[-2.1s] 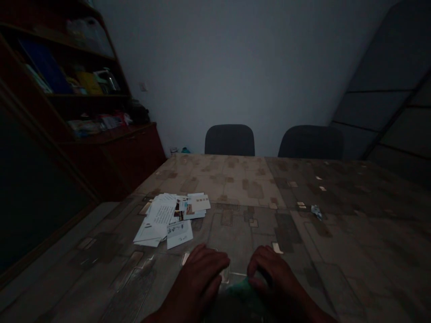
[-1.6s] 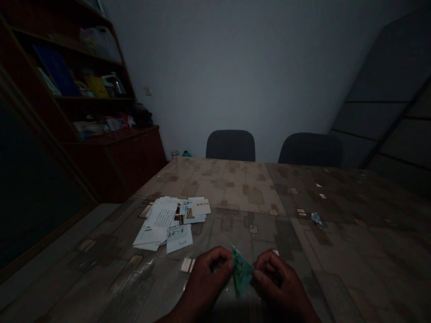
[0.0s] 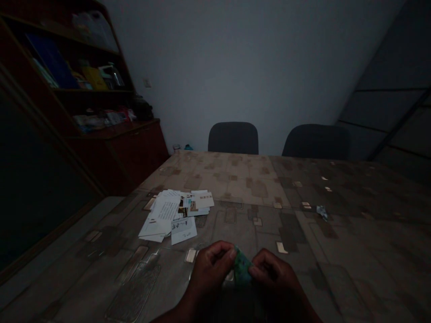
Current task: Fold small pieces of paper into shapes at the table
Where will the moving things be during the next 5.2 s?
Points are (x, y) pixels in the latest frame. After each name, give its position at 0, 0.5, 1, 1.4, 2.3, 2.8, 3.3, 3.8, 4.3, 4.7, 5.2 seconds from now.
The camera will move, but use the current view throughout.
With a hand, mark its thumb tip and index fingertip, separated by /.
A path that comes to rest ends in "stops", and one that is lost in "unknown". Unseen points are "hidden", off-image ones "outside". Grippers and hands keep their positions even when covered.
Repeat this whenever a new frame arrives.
green printed origami paper: (242, 269) (249, 274) (249, 283) (249, 282) (249, 279) (256, 263) (254, 265) (249, 269) (251, 271) (249, 272) (251, 265)
left hand: (240, 252)/(239, 259) (241, 274)/(245, 287) (239, 275)/(239, 292) (242, 273)/(243, 290) (228, 274)/(233, 284) (236, 261)/(233, 273) (237, 261)/(235, 276) (243, 281)/(250, 261) (239, 267)/(239, 247) (238, 264)/(236, 260) (248, 265)/(239, 254)
right hand: (249, 265)/(255, 277) (253, 265)/(251, 266) (264, 268)/(261, 277) (253, 270)/(254, 279) (265, 268)/(262, 273) (272, 245)/(265, 243) (265, 258)/(258, 249) (261, 257)/(260, 259) (268, 260)/(256, 254) (262, 266)/(255, 273) (258, 265)/(253, 243)

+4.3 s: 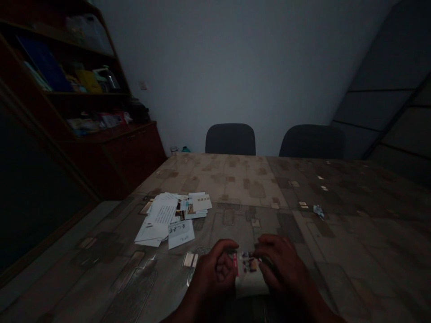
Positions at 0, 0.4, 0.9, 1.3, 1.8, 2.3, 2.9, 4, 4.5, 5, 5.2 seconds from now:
left hand: (237, 270)/(237, 249) (236, 266)/(234, 262) (245, 267)/(237, 256) (239, 259)/(231, 250) (248, 321)/(247, 282) (238, 289)/(241, 295) (235, 272)/(239, 269) (247, 321)/(252, 297) (248, 322)/(253, 298) (249, 319)/(253, 297) (249, 316)/(255, 293)
right hand: (266, 261)/(254, 255) (260, 268)/(253, 275) (256, 267)/(251, 245) (263, 269)/(249, 260) (258, 274)/(259, 286) (262, 284)/(266, 294) (253, 268)/(255, 274) (256, 267)/(257, 274) (255, 266)/(258, 273) (268, 285)/(260, 287) (263, 284)/(263, 292)

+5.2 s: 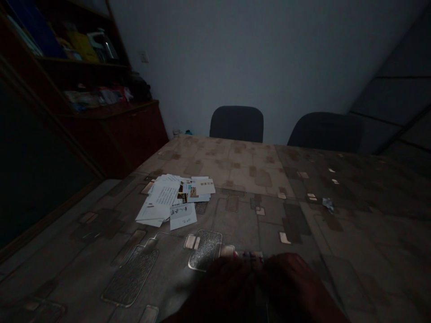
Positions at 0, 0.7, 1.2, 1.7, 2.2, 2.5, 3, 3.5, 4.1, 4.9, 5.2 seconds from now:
left hand: (250, 299)/(257, 279) (251, 293)/(260, 273) (230, 288)/(240, 273) (229, 285)/(239, 274) (230, 280)/(238, 269) (226, 275)/(238, 265) (227, 279)/(238, 268) (229, 269)/(234, 262) (239, 255)/(239, 264) (225, 252)/(232, 260) (246, 260)/(251, 258)

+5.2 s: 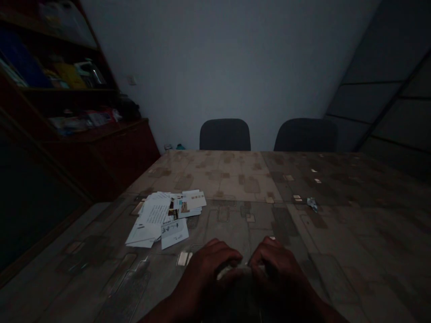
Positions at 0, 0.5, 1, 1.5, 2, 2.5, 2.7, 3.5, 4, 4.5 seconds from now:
green printed origami paper: (244, 271) (237, 260) (242, 263) (243, 260) (244, 263) (253, 267) (250, 264) (248, 268) (247, 269) (244, 262)
left hand: (237, 270)/(242, 267) (228, 252)/(226, 271) (239, 263)/(226, 286) (243, 272)/(228, 287) (247, 277)/(243, 296) (225, 264)/(243, 258) (236, 266)/(240, 264) (243, 277)/(237, 289) (236, 273)/(240, 277) (230, 266)/(231, 270)
right hand: (258, 264)/(256, 272) (260, 254)/(259, 261) (250, 263)/(252, 270) (245, 272)/(253, 272) (248, 267)/(258, 274) (252, 264)/(248, 246) (254, 269)/(251, 257) (272, 278)/(251, 277) (269, 290)/(246, 272) (255, 267)/(255, 273)

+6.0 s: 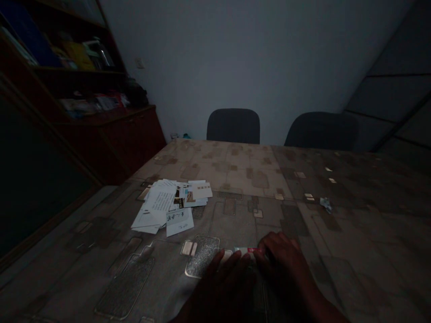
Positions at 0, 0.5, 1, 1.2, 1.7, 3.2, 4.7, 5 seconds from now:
left hand: (251, 303)/(254, 278) (253, 303)/(253, 278) (257, 313)/(255, 267) (256, 310)/(254, 267) (250, 311)/(251, 265) (237, 300)/(245, 267) (237, 286)/(244, 269) (240, 288)/(244, 270)
right hand: (258, 250)/(260, 257) (257, 251)/(261, 255) (259, 250)/(259, 243) (262, 249)/(263, 254) (261, 258)/(262, 259) (254, 264)/(251, 272) (262, 253)/(253, 250) (250, 253)/(250, 253)

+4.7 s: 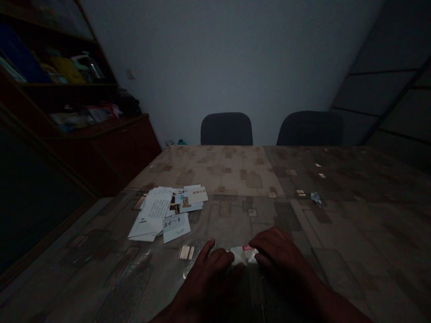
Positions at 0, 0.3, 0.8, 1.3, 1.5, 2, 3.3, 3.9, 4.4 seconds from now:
left hand: (236, 286)/(242, 268) (239, 288)/(242, 270) (240, 291)/(242, 269) (237, 286)/(242, 266) (237, 289)/(243, 264) (239, 292)/(242, 270) (237, 288)/(241, 270) (229, 282)/(235, 271) (231, 273)/(239, 267)
right hand: (257, 252)/(249, 249) (246, 252)/(246, 252) (244, 252)/(247, 252) (243, 249)/(245, 255) (242, 249)/(243, 255) (242, 248)/(243, 255) (260, 268)/(256, 278) (258, 265)/(250, 272) (254, 263)/(252, 274)

